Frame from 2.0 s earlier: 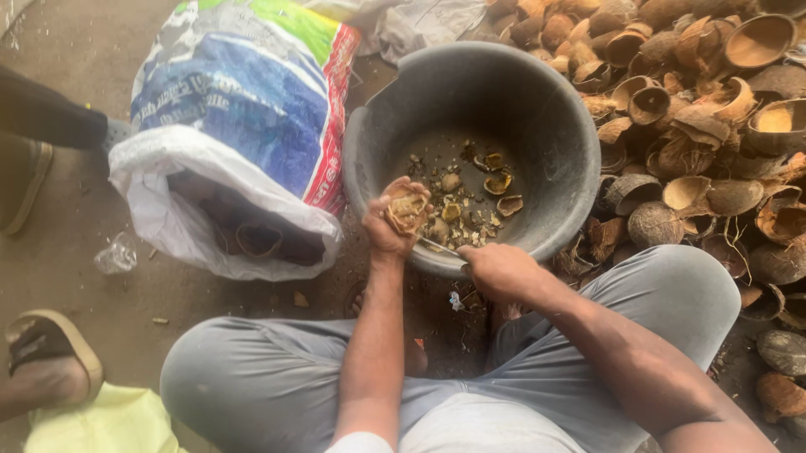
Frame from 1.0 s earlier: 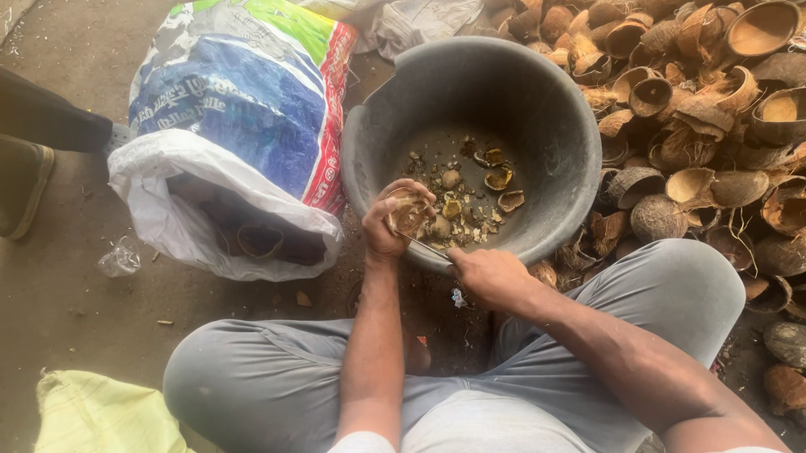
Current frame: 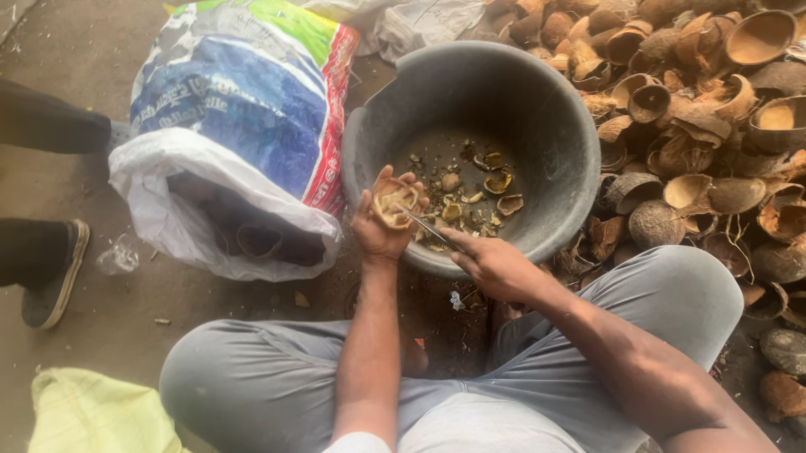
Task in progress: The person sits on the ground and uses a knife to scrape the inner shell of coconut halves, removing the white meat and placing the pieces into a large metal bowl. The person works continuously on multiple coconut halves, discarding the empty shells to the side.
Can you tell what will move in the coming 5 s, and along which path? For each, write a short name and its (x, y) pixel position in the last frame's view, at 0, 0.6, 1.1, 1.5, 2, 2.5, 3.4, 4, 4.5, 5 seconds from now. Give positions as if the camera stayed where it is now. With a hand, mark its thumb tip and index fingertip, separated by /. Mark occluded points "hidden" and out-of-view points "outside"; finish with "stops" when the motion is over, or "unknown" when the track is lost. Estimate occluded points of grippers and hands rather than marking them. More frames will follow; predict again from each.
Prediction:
small coconut half with dried meat: (395, 205) (403, 210) (401, 200) (416, 165) (424, 171) (435, 173) (428, 175) (433, 178) (431, 195) (418, 166)
knife with dark handle: (445, 238) (432, 244) (431, 239) (477, 194) (480, 211) (459, 225) (449, 240) (448, 235) (451, 234) (445, 231)
left hand: (364, 189)/(390, 170) (392, 190)/(401, 180) (377, 178)/(389, 175) (390, 135)/(416, 132) (399, 141)/(432, 143) (429, 149)/(446, 142) (422, 155)/(430, 149) (424, 159)/(434, 155) (442, 174)/(443, 164) (426, 157)/(417, 145)
right hand: (455, 256)/(445, 227) (461, 262)/(443, 237) (443, 256)/(432, 234) (485, 221)/(486, 188) (486, 232)/(480, 190) (471, 252)/(469, 222) (449, 256)/(447, 230) (445, 247)/(442, 222) (453, 246)/(445, 224) (441, 242)/(440, 226)

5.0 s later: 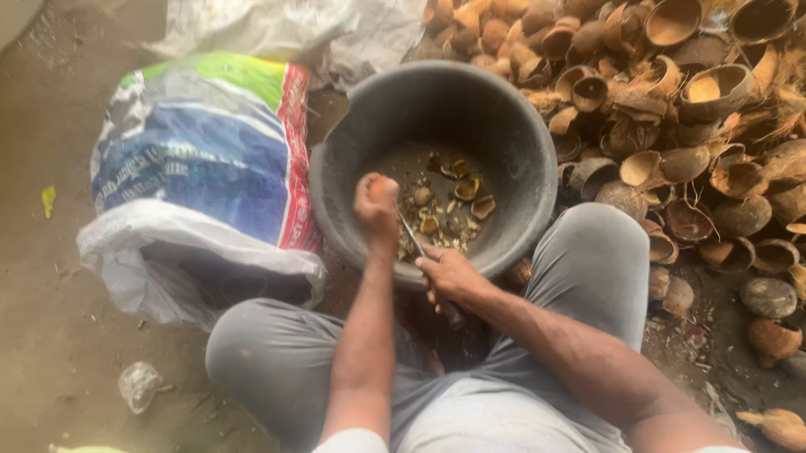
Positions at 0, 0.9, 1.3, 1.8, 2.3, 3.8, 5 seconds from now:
small coconut half with dried meat: (383, 191) (395, 213) (382, 202) (401, 214) (397, 204) (374, 216) (386, 215)
left hand: (389, 182)/(379, 172) (379, 191)/(394, 185) (361, 185)/(376, 175) (379, 194)/(402, 185) (395, 191)/(402, 184) (351, 188)/(382, 187) (373, 188)/(388, 189)
right hand: (417, 263)/(415, 245) (418, 274)/(412, 248) (421, 270)/(413, 249) (422, 274)/(409, 263) (420, 266)/(413, 248) (447, 273)/(431, 258) (439, 275)/(431, 258)

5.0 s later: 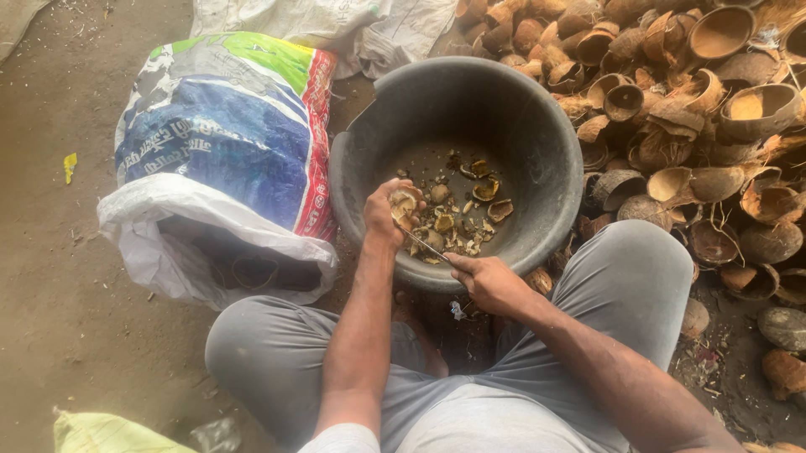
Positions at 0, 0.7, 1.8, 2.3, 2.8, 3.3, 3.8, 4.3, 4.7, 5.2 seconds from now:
knife with dark handle: (441, 255) (437, 247) (433, 248) (439, 250) (433, 254) (423, 246) (435, 250) (431, 248) stops
left hand: (394, 178)/(409, 180) (391, 178)/(407, 179) (391, 182)/(403, 182) (384, 183)/(401, 179) (394, 183)/(406, 176) (383, 189)/(393, 183) (384, 181)/(406, 178) (387, 182)/(402, 177) stops
right hand: (453, 270)/(446, 253) (457, 265)/(448, 247) (444, 260)/(436, 247) (448, 265)/(442, 245) (446, 270)/(444, 250) (435, 267)/(427, 259) (455, 268)/(442, 241) (453, 271)/(442, 244) (436, 262)/(429, 244) (442, 271)/(434, 250)

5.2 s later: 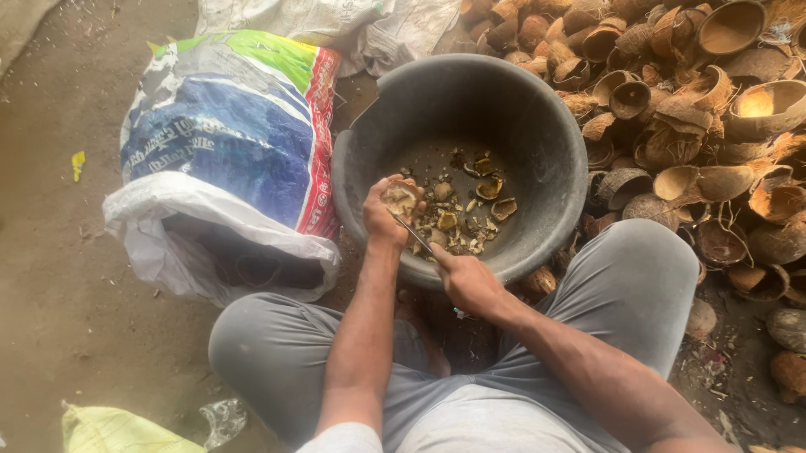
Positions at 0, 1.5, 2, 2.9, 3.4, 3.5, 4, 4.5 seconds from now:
small coconut half with dried meat: (399, 200) (404, 199) (404, 201) (412, 217) (418, 221) (422, 221) (417, 214) (405, 219)
knife with dark handle: (426, 245) (443, 216) (457, 232) (452, 245) (453, 246) (453, 249) (431, 247) (438, 247)
left hand: (383, 180)/(398, 177) (384, 178)/(398, 177) (371, 180)/(403, 176) (394, 191)/(412, 187) (409, 194)/(427, 192) (411, 197)/(429, 194) (399, 198)/(409, 191) (389, 194)/(408, 187)
right hand: (442, 269)/(434, 249) (449, 242)/(453, 232) (476, 260)/(463, 219) (465, 265)/(457, 238) (462, 263)/(454, 240) (465, 265)/(456, 245) (438, 264)/(434, 243) (457, 269)/(443, 239)

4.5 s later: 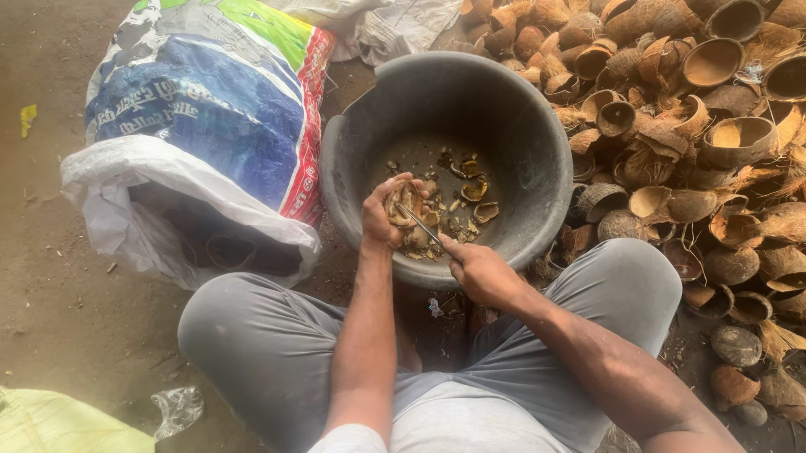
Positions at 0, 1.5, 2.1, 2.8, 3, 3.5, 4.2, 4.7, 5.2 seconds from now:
knife with dark handle: (435, 237) (430, 243) (425, 252) (435, 243) (425, 242) (429, 246) (433, 238) (432, 238) (424, 244)
left hand: (389, 179)/(409, 174) (400, 180)/(416, 177) (387, 180)/(392, 179) (409, 184)/(421, 184) (405, 181)/(415, 182) (409, 181)/(410, 189) (412, 176)/(417, 186) (412, 169)/(420, 169) (415, 171)/(417, 166)
right hand: (452, 259)/(440, 230) (454, 265)/(439, 237) (437, 264)/(426, 243) (461, 261)/(442, 236) (445, 263)/(429, 234) (434, 262)/(419, 246) (434, 247)/(423, 236) (437, 250)/(423, 240) (426, 246)/(416, 243)

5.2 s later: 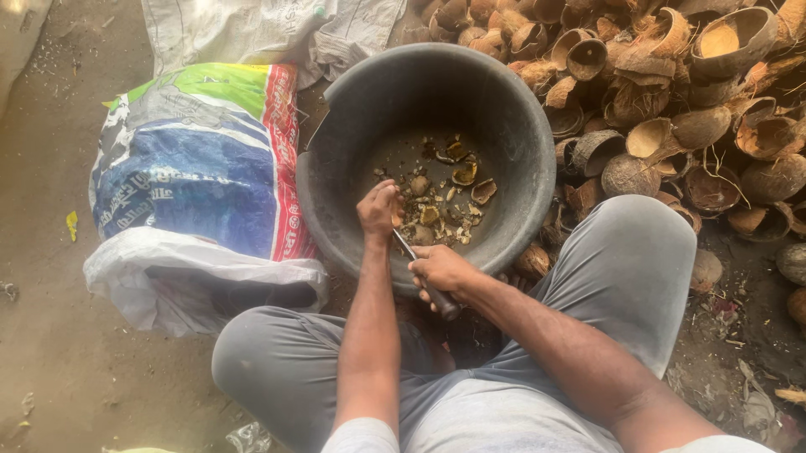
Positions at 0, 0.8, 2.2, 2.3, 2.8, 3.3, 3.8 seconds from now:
knife with dark handle: (413, 257) (424, 242) (427, 233) (425, 235) (426, 245) (411, 242) (426, 240)
left hand: (390, 184)/(393, 177) (383, 191)/(405, 183) (378, 187)/(392, 176) (381, 188)/(395, 177) (404, 192)/(406, 180) (379, 190)/(383, 196) (375, 183)/(385, 177)
right hand: (414, 260)/(407, 257) (433, 259)/(429, 234) (440, 252)/(436, 226) (438, 251)/(433, 226) (433, 258)/(424, 237) (410, 255)/(406, 256) (437, 254)/(425, 232)

